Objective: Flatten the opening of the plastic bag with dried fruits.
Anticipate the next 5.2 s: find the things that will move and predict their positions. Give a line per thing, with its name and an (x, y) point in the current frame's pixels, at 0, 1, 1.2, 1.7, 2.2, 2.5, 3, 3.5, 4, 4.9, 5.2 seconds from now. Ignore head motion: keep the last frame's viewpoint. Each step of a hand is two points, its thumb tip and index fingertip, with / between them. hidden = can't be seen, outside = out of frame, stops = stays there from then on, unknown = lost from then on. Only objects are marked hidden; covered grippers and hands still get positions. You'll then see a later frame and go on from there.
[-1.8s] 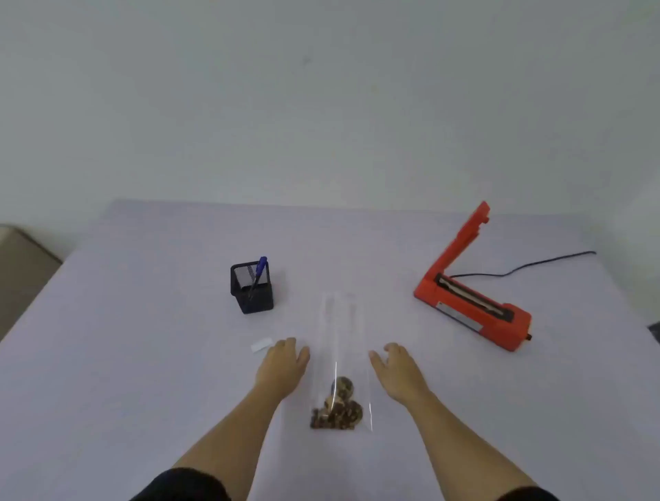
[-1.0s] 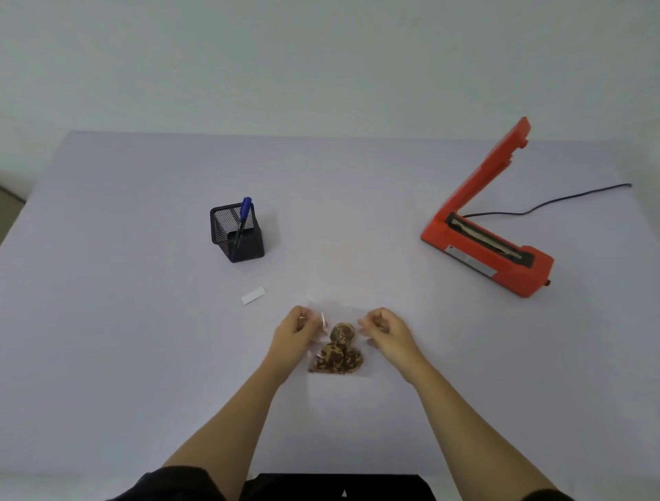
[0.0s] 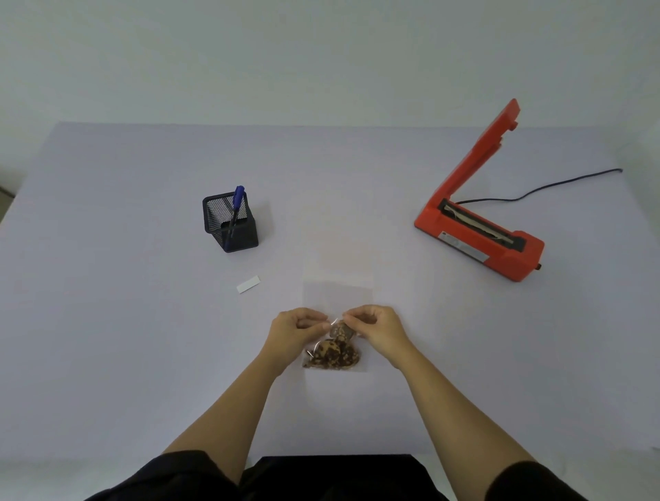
left hand: (330, 326)/(327, 319) (323, 332)/(310, 317) (319, 333)/(311, 320) (313, 329)/(301, 318) (312, 330)/(301, 320) (318, 324)/(321, 319) (324, 321)/(326, 321) (310, 324)/(311, 323) (315, 331)/(325, 308) (320, 330)/(330, 308) (323, 331)/(328, 279)
right hand: (343, 318)/(344, 315) (341, 329)/(361, 301) (340, 330)/(362, 296) (352, 324)/(350, 308) (354, 325)/(351, 313) (351, 323)/(344, 316) (342, 320)/(342, 318) (349, 323)/(345, 315) (347, 325)/(343, 302) (347, 323)/(345, 304) (344, 323)/(343, 283)

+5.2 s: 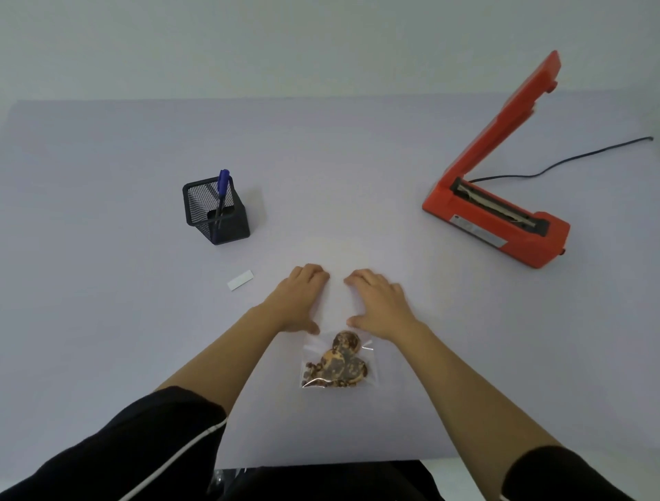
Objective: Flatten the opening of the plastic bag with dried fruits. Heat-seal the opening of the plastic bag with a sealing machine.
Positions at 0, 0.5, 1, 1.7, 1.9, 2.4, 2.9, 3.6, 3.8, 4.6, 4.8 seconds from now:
clear plastic bag of dried fruits: (338, 324) (339, 324) (337, 325) (340, 323) (340, 323) (342, 325) (413, 300) (483, 272) (481, 271) (474, 278) (474, 277)
red heat sealing machine: (494, 213) (494, 213) (494, 213) (494, 213) (494, 213) (494, 213) (494, 213) (494, 213) (494, 213) (525, 207) (523, 207)
left hand: (324, 329)/(328, 270) (321, 328)/(326, 254) (321, 327)/(329, 284) (321, 329)/(314, 257) (317, 324)/(312, 276) (328, 318)/(328, 294) (399, 260)/(396, 252) (464, 238)/(466, 248) stops
right hand: (347, 319)/(344, 275) (349, 319)/(354, 257) (348, 318)/(342, 285) (349, 320)/(373, 259) (351, 319)/(371, 284) (358, 314)/(367, 289) (454, 285)/(459, 270) (517, 271)/(523, 258) (521, 269)/(523, 263) (568, 93)/(552, 54) (591, 115)/(577, 104)

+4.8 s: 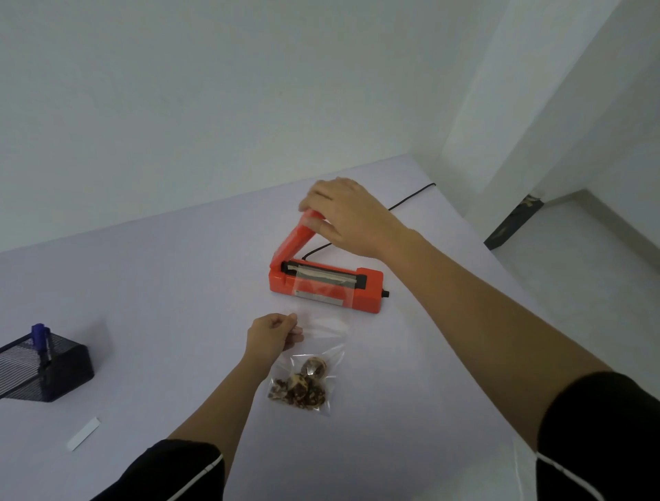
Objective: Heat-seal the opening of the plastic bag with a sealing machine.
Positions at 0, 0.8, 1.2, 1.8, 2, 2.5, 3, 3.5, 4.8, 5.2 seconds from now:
clear plastic bag of dried fruits: (312, 346) (311, 349) (311, 347) (310, 347) (310, 347) (309, 347) (308, 346) (309, 346) (316, 330) (313, 331)
left hand: (293, 316)/(298, 326) (293, 315)/(297, 327) (293, 314)/(297, 326) (293, 315)/(298, 327) (293, 315)/(297, 325) (292, 314)/(296, 325) (292, 315)/(296, 326) (292, 315)/(296, 324) (297, 285)/(304, 295) (301, 273)/(297, 274)
right hand: (305, 218)/(302, 207) (377, 281)/(364, 254) (379, 282)/(365, 255) (373, 278)/(363, 255) (372, 278)/(363, 255) (371, 279)/(363, 255) (363, 257)/(365, 221) (265, 183)/(274, 159) (360, 301)/(374, 264) (361, 301)/(374, 264)

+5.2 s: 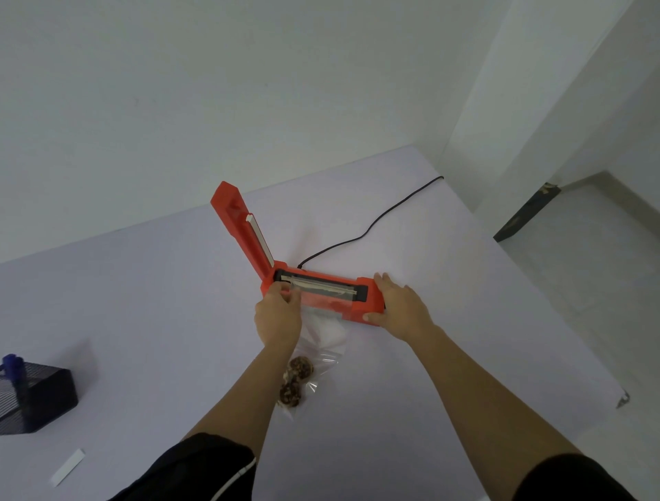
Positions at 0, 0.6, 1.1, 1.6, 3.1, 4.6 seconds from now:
clear plastic bag of dried fruits: (309, 351) (311, 349) (312, 349) (312, 351) (293, 346) (297, 366)
left hand: (294, 287)/(291, 287) (293, 290)/(295, 294) (295, 301)/(292, 290) (296, 301)/(295, 288) (331, 317)/(334, 309) (281, 297)/(280, 302)

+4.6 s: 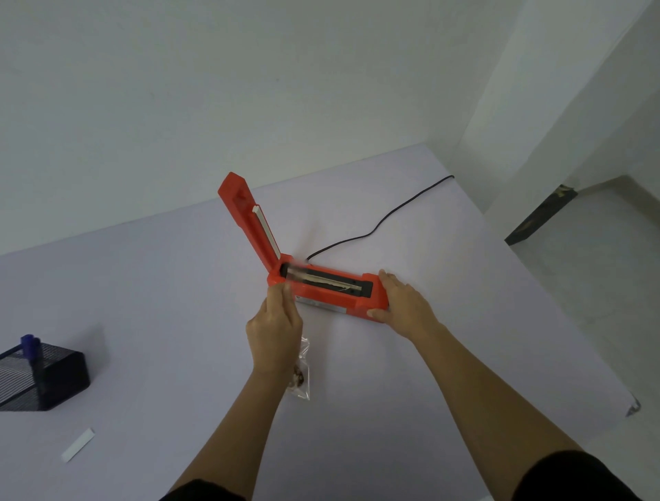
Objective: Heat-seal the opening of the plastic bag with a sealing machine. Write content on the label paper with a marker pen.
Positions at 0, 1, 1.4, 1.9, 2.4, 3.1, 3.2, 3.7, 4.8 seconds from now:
clear plastic bag of dried fruits: (300, 356) (181, 380) (134, 413) (178, 445) (201, 438) stops
red heat sealing machine: (321, 284) (340, 278) stops
blue marker pen: (36, 361) (36, 361) (36, 361) (36, 361) (36, 361) (36, 361) (36, 361) (35, 360) (14, 320)
left hand: (287, 288)/(286, 294) (146, 320)/(169, 318) (108, 372)/(134, 376) (138, 419)/(157, 423) (160, 383)/(164, 395) (76, 401)/(83, 400) outside/(14, 421) outside outside
right hand: (366, 311)/(380, 269) (222, 299)/(216, 300) (171, 350)/(167, 356) (193, 381)/(192, 387) (209, 355)/(213, 353) (190, 337)/(199, 334) (157, 331)/(165, 330) (3, 361)/(18, 332) outside

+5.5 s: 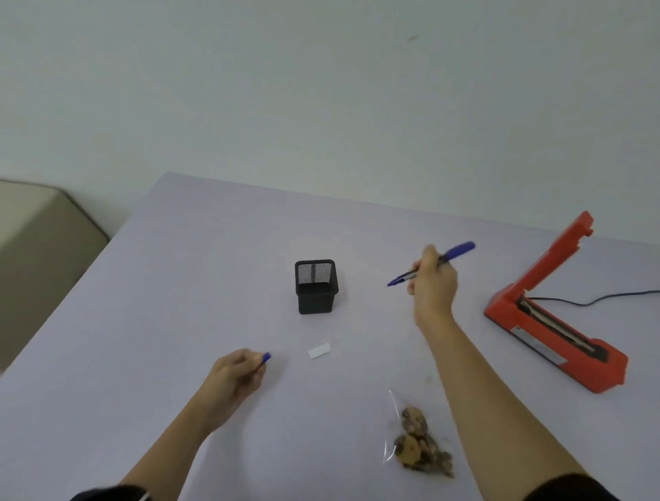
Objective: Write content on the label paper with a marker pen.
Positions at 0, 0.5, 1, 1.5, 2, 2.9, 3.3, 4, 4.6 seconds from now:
blue marker pen: (431, 264) (371, 336) (364, 335) (356, 339) (359, 349) (351, 349) (349, 352) stops
small blue pen cap: (265, 357) (249, 349) stops
left hand: (264, 360)/(264, 367) (250, 351)/(248, 355) (304, 361)/(300, 353) (317, 362)/(312, 354) (313, 356)/(311, 359) stops
right hand: (415, 250)/(405, 271) (342, 322)/(354, 336) (330, 323)/(340, 338) (323, 325)/(330, 336) (327, 335)/(333, 347) (324, 332)/(329, 349) (323, 335)/(329, 350) stops

